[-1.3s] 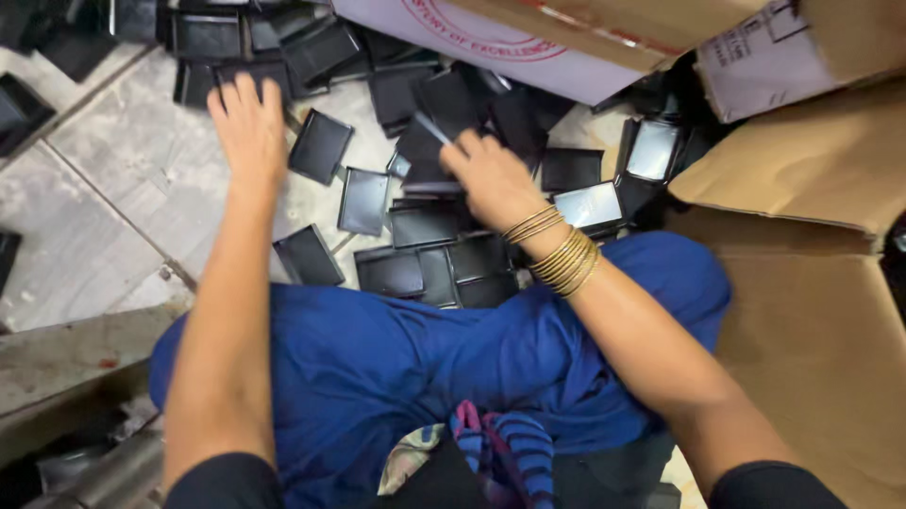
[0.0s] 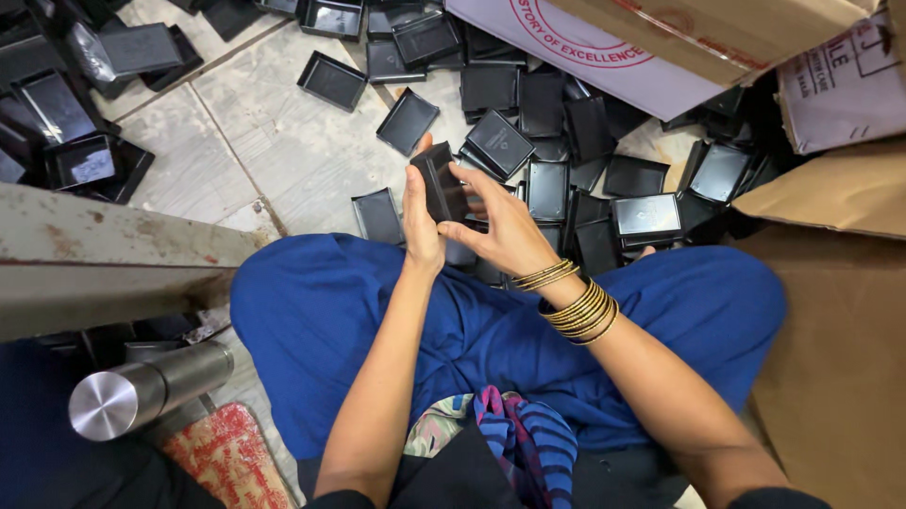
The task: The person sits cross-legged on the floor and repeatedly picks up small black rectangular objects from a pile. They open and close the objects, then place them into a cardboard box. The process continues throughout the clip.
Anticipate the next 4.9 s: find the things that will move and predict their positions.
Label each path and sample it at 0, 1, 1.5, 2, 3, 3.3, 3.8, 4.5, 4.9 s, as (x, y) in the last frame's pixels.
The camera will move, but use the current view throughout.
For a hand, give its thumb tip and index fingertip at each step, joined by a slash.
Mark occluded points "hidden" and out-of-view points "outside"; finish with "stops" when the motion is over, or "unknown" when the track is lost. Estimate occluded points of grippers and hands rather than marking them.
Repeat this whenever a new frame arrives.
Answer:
black plastic case tray: (432, 184) (574, 120) hidden hidden hidden hidden hidden hidden hidden
black plastic case lid: (446, 181) (581, 119) hidden hidden hidden hidden hidden hidden hidden
black plastic case tray: (490, 89) (490, 89) (490, 89) (421, 64) (344, 177) (370, 172) (430, 181) (425, 183) (422, 181)
black plastic case lid: hidden hidden hidden hidden (495, 170) (478, 178) (441, 177) stops
left hand: (404, 170)/(425, 138) (357, 165)/(400, 145) (306, 163)/(316, 151) (322, 140)/(330, 132) (290, 166)/(323, 138) (321, 152)/(349, 129) (395, 151)/(422, 131) (393, 153)/(419, 130) (386, 156)/(410, 129)
right hand: (446, 234)/(456, 167) (590, 184)/(609, 154) (527, 108)/(518, 87) (427, 82)/(426, 62) (493, 180)/(503, 142) (491, 213)/(499, 151) (442, 186)/(451, 127) (438, 190)/(442, 133) (447, 183)/(445, 128)

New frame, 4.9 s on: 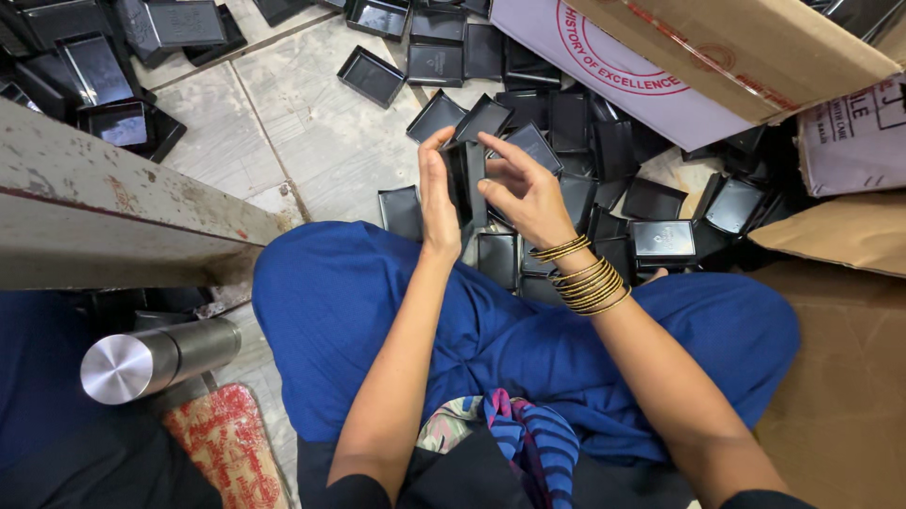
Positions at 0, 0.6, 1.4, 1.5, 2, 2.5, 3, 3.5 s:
black plastic case tray: (457, 184) (462, 187) (456, 183) (468, 177) (448, 198) (437, 215) hidden hidden
black plastic case lid: (476, 182) (471, 185) (472, 181) (478, 174) (457, 198) (446, 211) hidden hidden
left hand: (427, 156)/(451, 133) (440, 158)/(461, 138) (432, 149)/(460, 141) (440, 150)/(463, 143) (420, 166)/(442, 155) (429, 162)/(423, 189) (505, 260)/(503, 271) (512, 244)/(513, 237)
right hand: (482, 188)/(485, 135) (467, 201)/(477, 144) (478, 205)/(488, 135) (472, 207)/(485, 136) (444, 233)/(456, 157) (455, 244)/(463, 207) outside (521, 217)/(519, 186)

